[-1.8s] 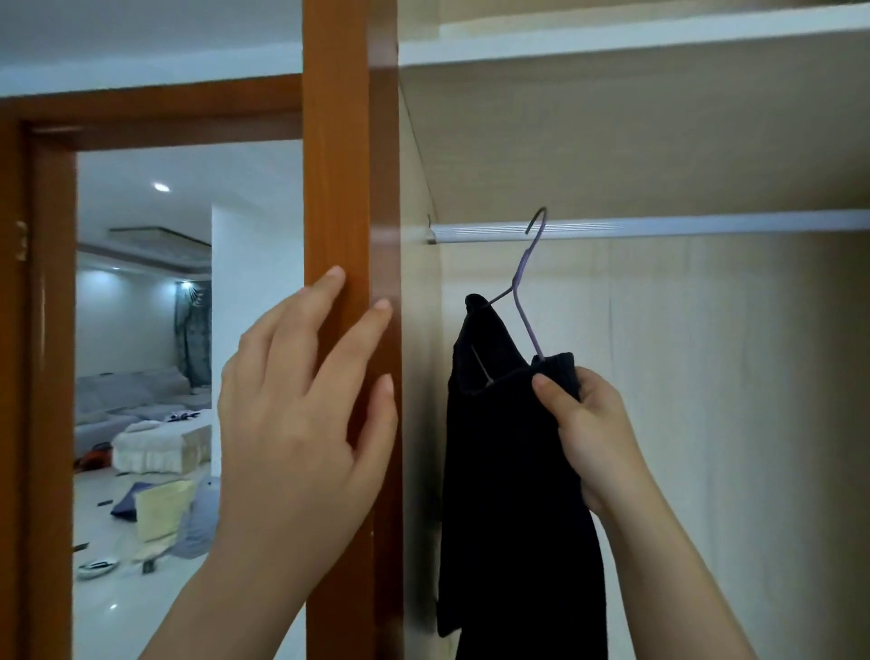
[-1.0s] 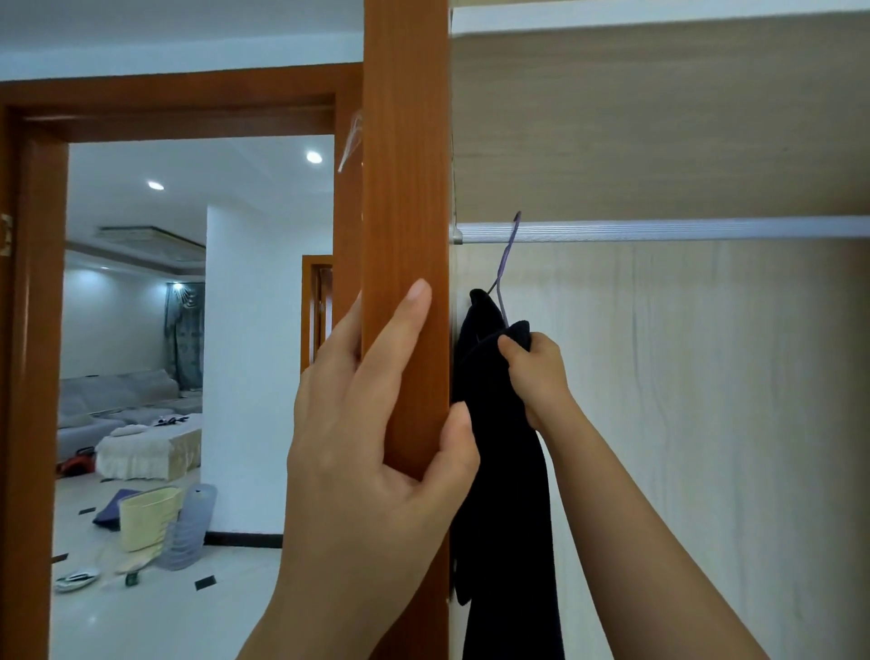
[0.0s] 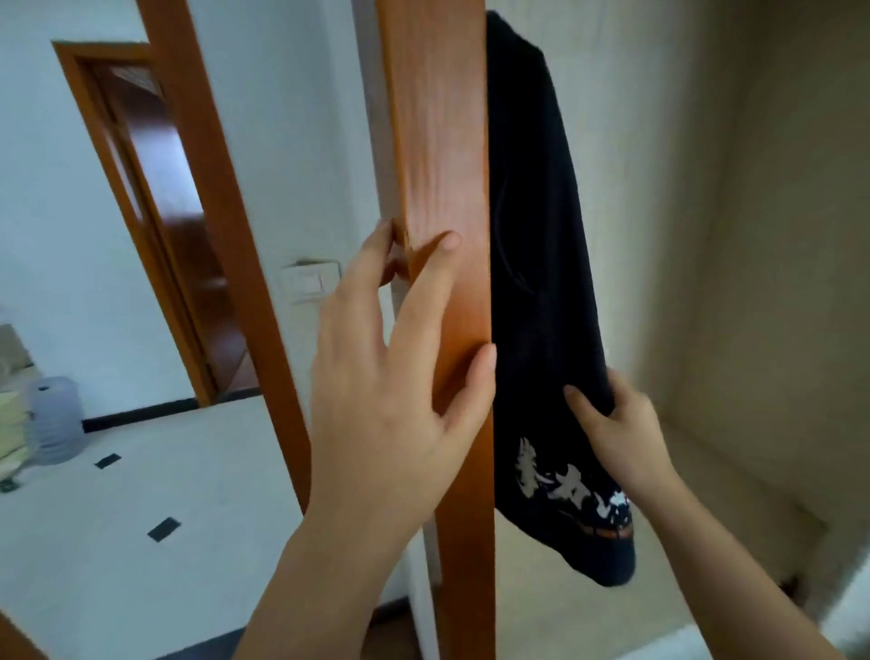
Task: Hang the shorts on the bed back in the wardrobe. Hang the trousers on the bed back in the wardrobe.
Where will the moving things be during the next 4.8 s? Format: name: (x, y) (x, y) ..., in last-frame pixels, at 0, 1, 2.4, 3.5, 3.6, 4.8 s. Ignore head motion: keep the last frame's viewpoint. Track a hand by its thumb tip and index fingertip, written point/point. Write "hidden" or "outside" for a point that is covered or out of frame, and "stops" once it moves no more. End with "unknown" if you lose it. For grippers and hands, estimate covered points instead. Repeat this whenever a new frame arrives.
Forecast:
dark navy printed shorts on purple hanger: (546, 306) (521, 334) stops
left hand: (488, 328)/(445, 228) outside unknown
right hand: (565, 380)/(563, 381) outside unknown

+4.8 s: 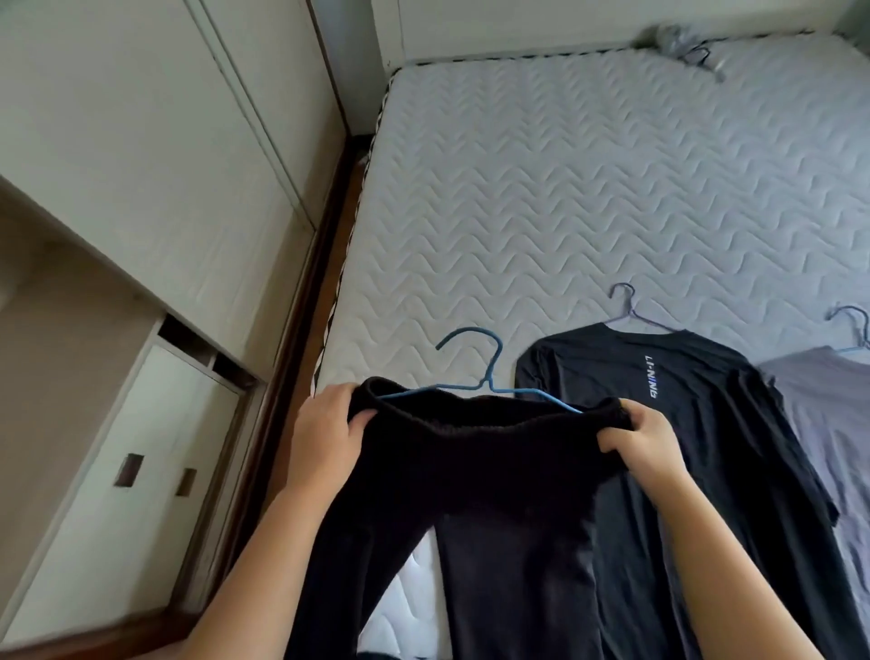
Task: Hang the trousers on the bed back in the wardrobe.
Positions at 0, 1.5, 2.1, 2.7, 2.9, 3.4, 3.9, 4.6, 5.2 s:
black trousers on blue hanger: (462, 504) outside outside outside outside outside outside outside outside
right hand: (602, 446)/(590, 426) outside outside outside outside outside outside unknown

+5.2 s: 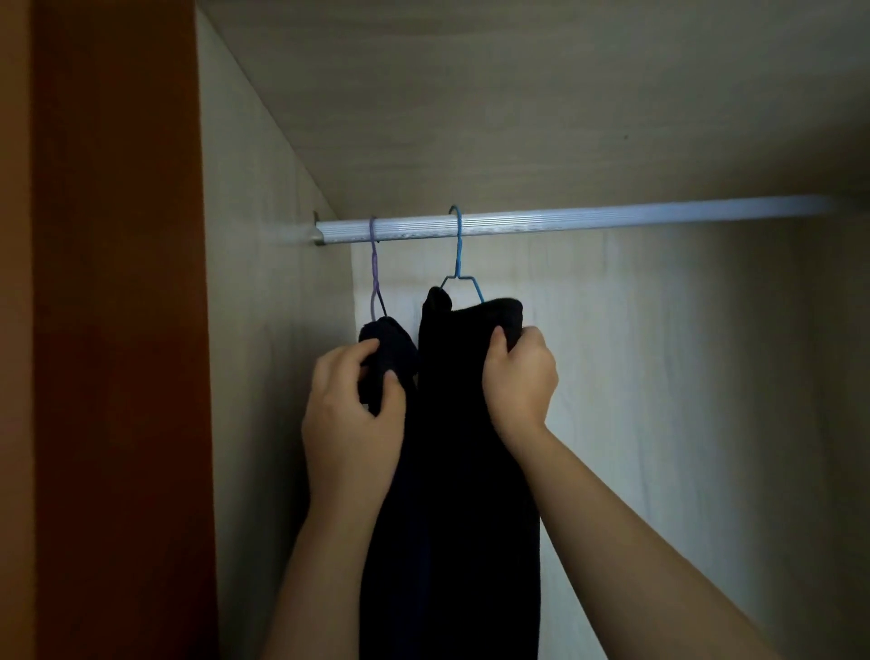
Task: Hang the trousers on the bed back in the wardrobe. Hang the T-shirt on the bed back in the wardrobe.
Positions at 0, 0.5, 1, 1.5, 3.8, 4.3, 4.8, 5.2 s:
dark navy printed shorts on purple hanger: (394, 517) (398, 528) (411, 529) (402, 519) hidden hidden hidden hidden
black trousers on blue hanger: (478, 517) (464, 555) (507, 606) (520, 555) hidden hidden hidden hidden
left hand: (387, 369)/(379, 336) (406, 395)/(387, 346) (441, 639)/(428, 566) outside unknown
right hand: (508, 322)/(510, 340) (479, 389)/(484, 394) (542, 602)/(549, 528) outside unknown

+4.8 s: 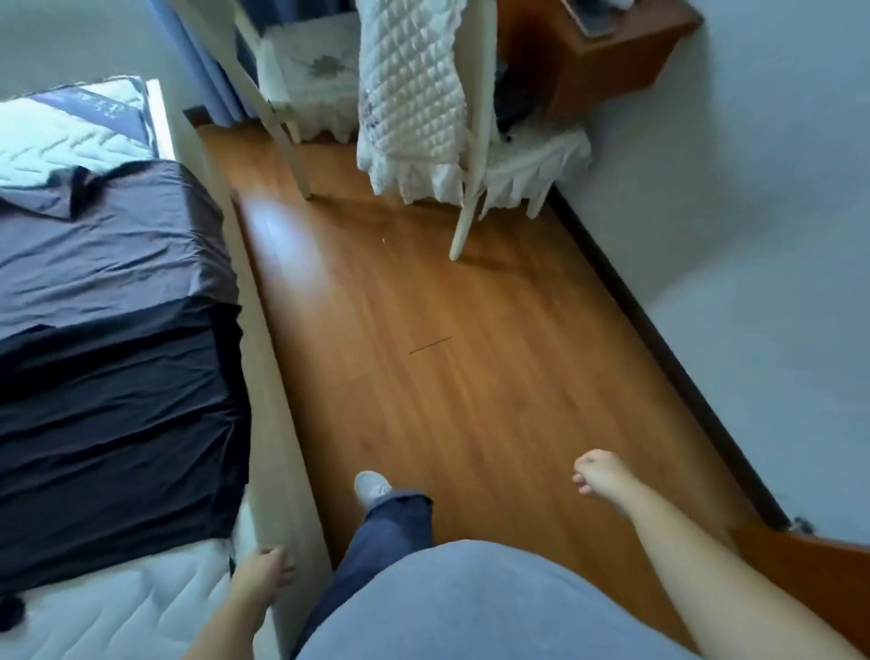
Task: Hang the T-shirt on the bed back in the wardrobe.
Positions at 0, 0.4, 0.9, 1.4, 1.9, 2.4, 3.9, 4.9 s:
black Li-Ning T-shirt on purple hanger: (102, 442) (102, 442) (102, 442) (102, 442) (102, 442) (3, 458) outside (370, 574)
left hand: (274, 547)/(281, 553) (178, 455)/(191, 456) (130, 413)/(136, 403) (49, 474)/(55, 470) outside (23, 495)/outside outside outside
right hand: (570, 463)/(561, 473) (376, 319)/(375, 323) (281, 217)/(282, 219) (121, 244)/(116, 245) outside outside outside outside

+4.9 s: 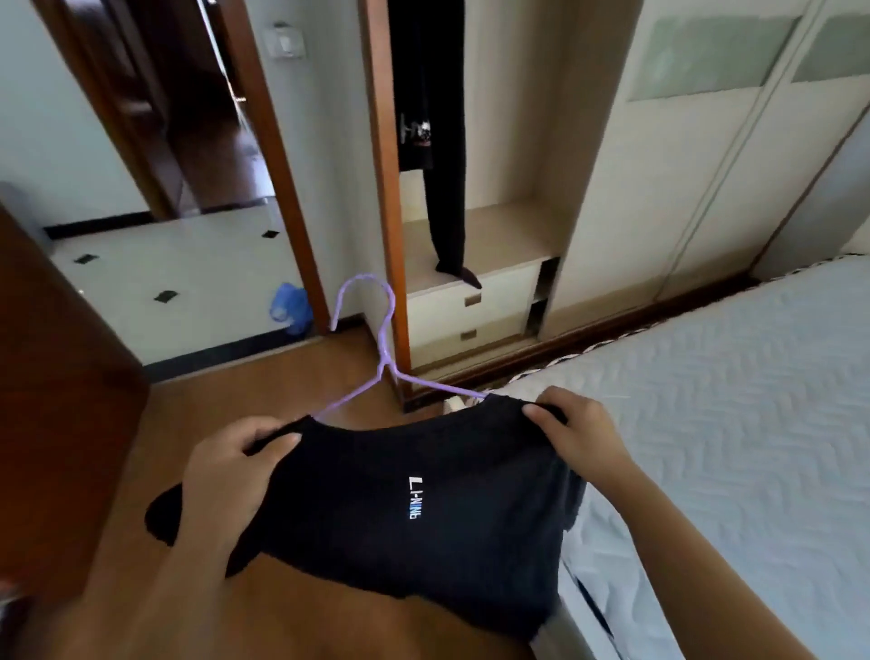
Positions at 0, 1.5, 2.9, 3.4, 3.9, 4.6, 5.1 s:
black trousers on blue hanger: (446, 122) (446, 122) (446, 122) (446, 122) (446, 122) (432, 11) (436, 25)
black Li-Ning T-shirt on purple hanger: (415, 524) (460, 288) (578, 163) (540, 104) (508, 38) (460, 20) (470, 32)
left hand: (300, 431)/(300, 431) (420, 219)/(422, 221) (555, 55)/(559, 49) outside outside outside outside
right hand: (525, 403)/(531, 418) (526, 246)/(527, 253) (647, 67)/(646, 78) (576, 9)/(576, 24) outside outside outside

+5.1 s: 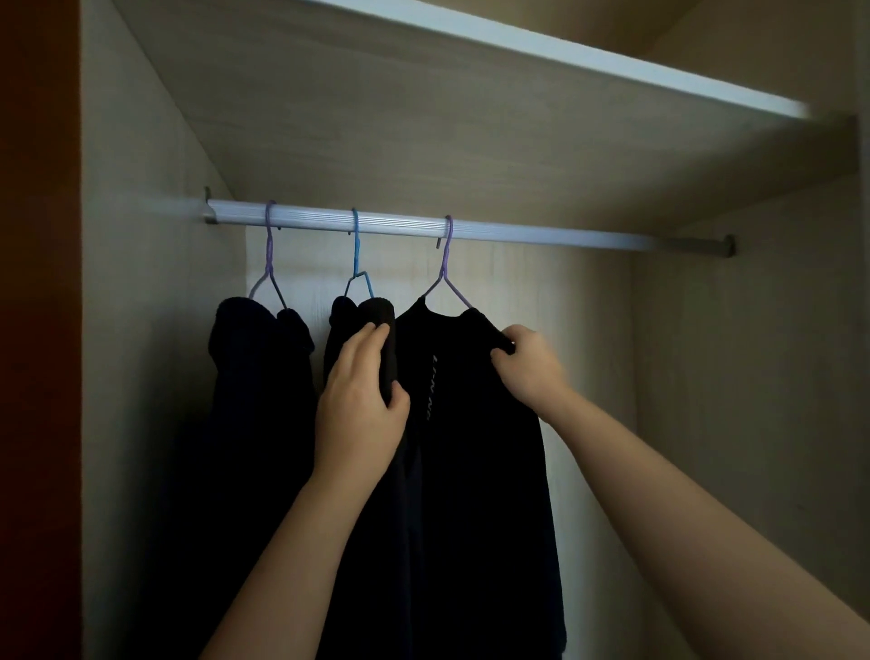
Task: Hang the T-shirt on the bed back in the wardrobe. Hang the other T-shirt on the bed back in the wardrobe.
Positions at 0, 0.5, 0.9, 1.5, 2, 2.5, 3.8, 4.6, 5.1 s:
black trousers on blue hanger: (370, 558) (363, 506) (380, 496) outside outside hidden hidden hidden hidden
black Li-Ning T-shirt on purple hanger: (478, 497) (489, 538) (514, 519) (530, 639) hidden hidden hidden hidden hidden
left hand: (394, 376)/(384, 317) (414, 578)/(392, 521) outside outside unknown
right hand: (500, 348)/(492, 350) (547, 540)/(539, 533) outside unknown

